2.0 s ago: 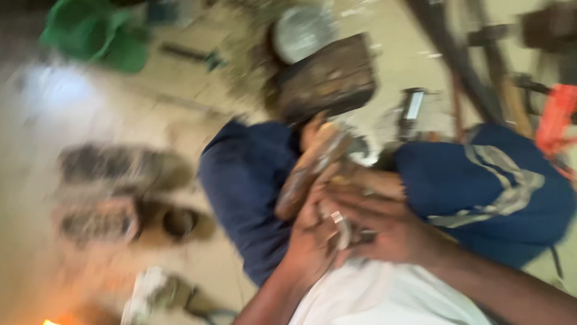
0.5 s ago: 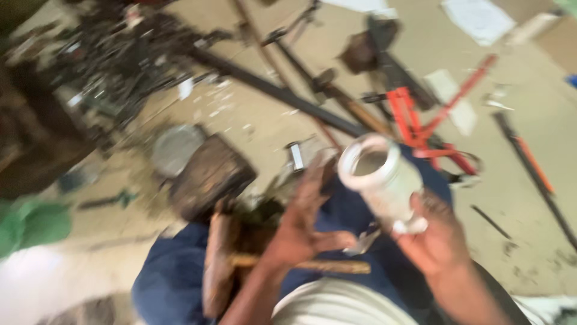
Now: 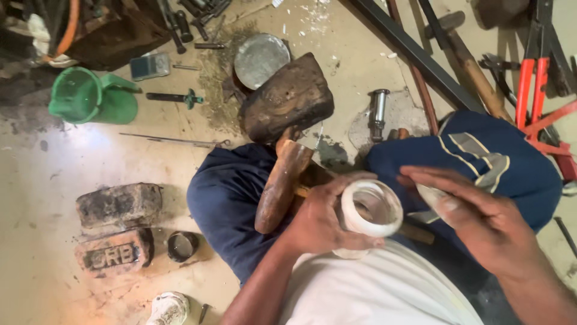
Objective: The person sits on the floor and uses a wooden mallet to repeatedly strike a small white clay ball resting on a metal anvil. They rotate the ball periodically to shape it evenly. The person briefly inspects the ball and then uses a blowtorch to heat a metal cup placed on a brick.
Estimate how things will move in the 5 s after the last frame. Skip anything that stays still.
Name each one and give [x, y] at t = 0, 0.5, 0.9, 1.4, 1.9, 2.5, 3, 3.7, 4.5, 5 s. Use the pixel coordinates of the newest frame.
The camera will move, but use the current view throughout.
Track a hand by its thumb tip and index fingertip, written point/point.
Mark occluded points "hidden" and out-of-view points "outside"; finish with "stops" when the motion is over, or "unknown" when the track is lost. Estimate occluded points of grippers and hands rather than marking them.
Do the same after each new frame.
white plastic jar: [368, 217] [357, 223] [354, 222] [352, 226] [353, 229] [356, 231] [360, 234] [366, 233] [368, 222] [368, 224]
small silver metal cup: [435, 199] [369, 208] [368, 210] [357, 213] [358, 215] [368, 212] [367, 207] [369, 204] [371, 188] [387, 189]
left hand: [376, 248]/[369, 181] [376, 250]/[368, 179] [368, 254]/[362, 182] [365, 256]/[359, 180] [363, 257]/[363, 182] [366, 252]/[364, 180] [359, 243]/[362, 177] [357, 234]/[359, 176] [344, 201]/[358, 172] [369, 206]/[357, 171]
right hand: [441, 205]/[417, 183] [365, 245]/[362, 180] [378, 253]/[364, 194] [372, 255]/[364, 195] [370, 262]/[367, 187] [379, 254]/[379, 185] [389, 232]/[385, 182] [413, 211]/[412, 165] [417, 193]/[413, 165] [398, 199]/[386, 169]

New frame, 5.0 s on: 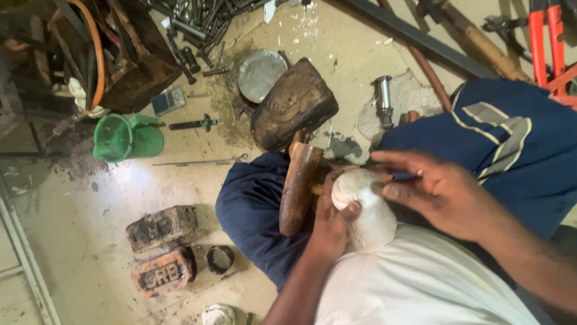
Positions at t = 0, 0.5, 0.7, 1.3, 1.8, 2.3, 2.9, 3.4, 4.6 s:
white plastic jar: [368, 219] [378, 200] [363, 188] hidden hidden hidden hidden hidden hidden
small silver metal cup: [356, 188] [401, 157] [461, 181] hidden hidden [223, 264] [162, 267] stops
wooden mallet: [300, 189] [300, 189] [300, 189] [319, 201] [304, 180] [265, 221] [283, 180] [273, 180] [274, 181]
left hand: [362, 202]/[353, 168] [394, 222]/[358, 146] [393, 199]/[349, 129] [344, 177]/[316, 137] [307, 209]/[303, 196] [229, 258]/[219, 249] [179, 320]/outside outside [207, 282]/[213, 293]
right hand: [389, 191]/[375, 162] [423, 154]/[400, 151] [444, 174]/[422, 160] unknown

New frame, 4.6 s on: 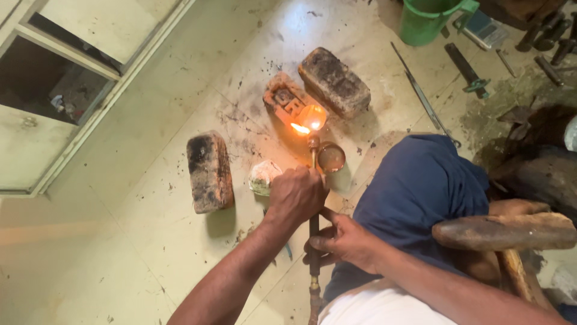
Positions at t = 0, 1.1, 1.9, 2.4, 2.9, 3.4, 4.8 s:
gas blowtorch with hose: [315, 188] [337, 218] [346, 236] [348, 240] [342, 236] [317, 211] [294, 174]
left hand: [324, 179]/[310, 188] [316, 179]/[308, 192] [313, 179]/[308, 193] [308, 180]/[304, 192] [318, 181]/[301, 193] [315, 214]/[305, 203] [304, 220]/[298, 214]
right hand: [311, 241]/[306, 212] [311, 246]/[307, 219] [311, 245]/[308, 218] [308, 244]/[307, 219] [309, 249]/[306, 224] [314, 246]/[305, 220] [297, 204]/[293, 186]

